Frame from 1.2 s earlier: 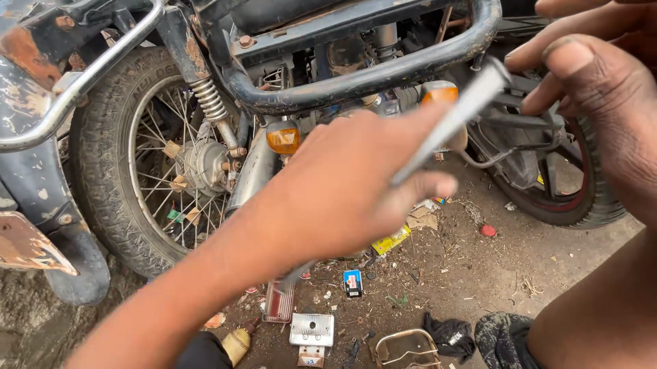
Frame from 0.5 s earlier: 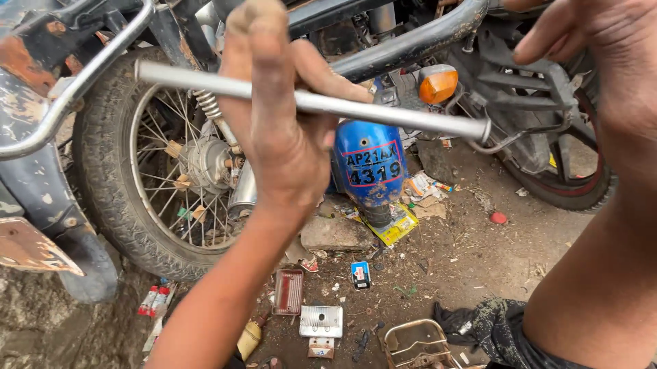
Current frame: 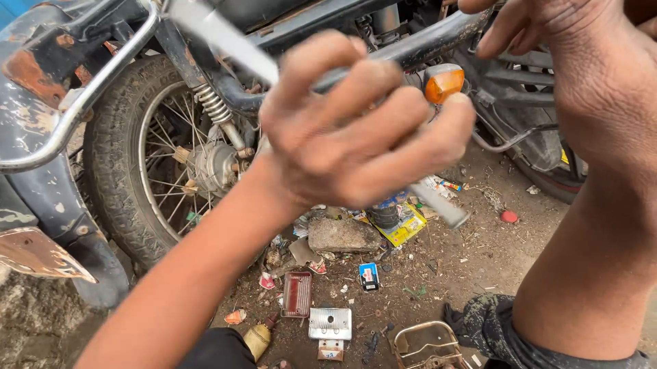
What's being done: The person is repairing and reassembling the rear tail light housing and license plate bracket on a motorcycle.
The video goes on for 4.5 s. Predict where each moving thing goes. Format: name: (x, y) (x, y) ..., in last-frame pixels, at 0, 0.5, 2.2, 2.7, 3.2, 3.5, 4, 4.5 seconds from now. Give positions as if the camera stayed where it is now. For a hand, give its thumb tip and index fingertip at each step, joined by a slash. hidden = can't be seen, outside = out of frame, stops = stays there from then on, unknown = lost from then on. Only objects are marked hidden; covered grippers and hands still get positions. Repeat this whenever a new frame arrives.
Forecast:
metal T-handle socket wrench: (323, 115) (307, 130) (519, 108) (509, 117) (502, 122) (505, 100) (573, 129) (538, 95)
left hand: (417, 98)/(434, 73) (344, 18)/outside (355, 138)/(347, 122) (362, 133)/(349, 110) (377, 147)/(357, 118) (379, 136)/(358, 122) (384, 151)/(345, 145) (384, 148)/(348, 132)
right hand: outside/(510, 22) outside/(510, 23) (622, 4)/(551, 46) unknown

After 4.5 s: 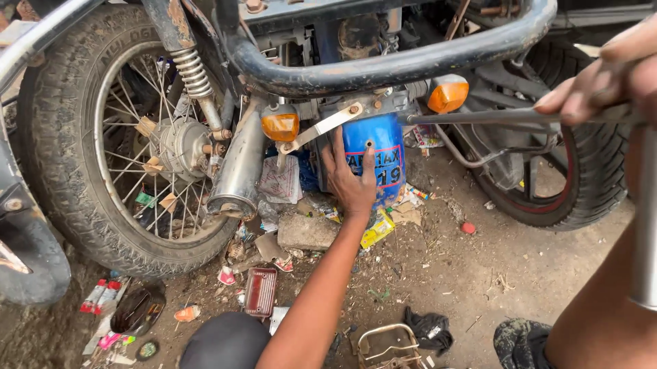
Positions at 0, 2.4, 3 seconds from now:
metal T-handle socket wrench: (534, 116) (438, 85) (400, 99)
left hand: (372, 147)/(336, 125) (343, 130)/(349, 120) (350, 127)/(355, 120)
right hand: outside/(628, 95) (578, 93)/(584, 92) (430, 74)/(450, 58)

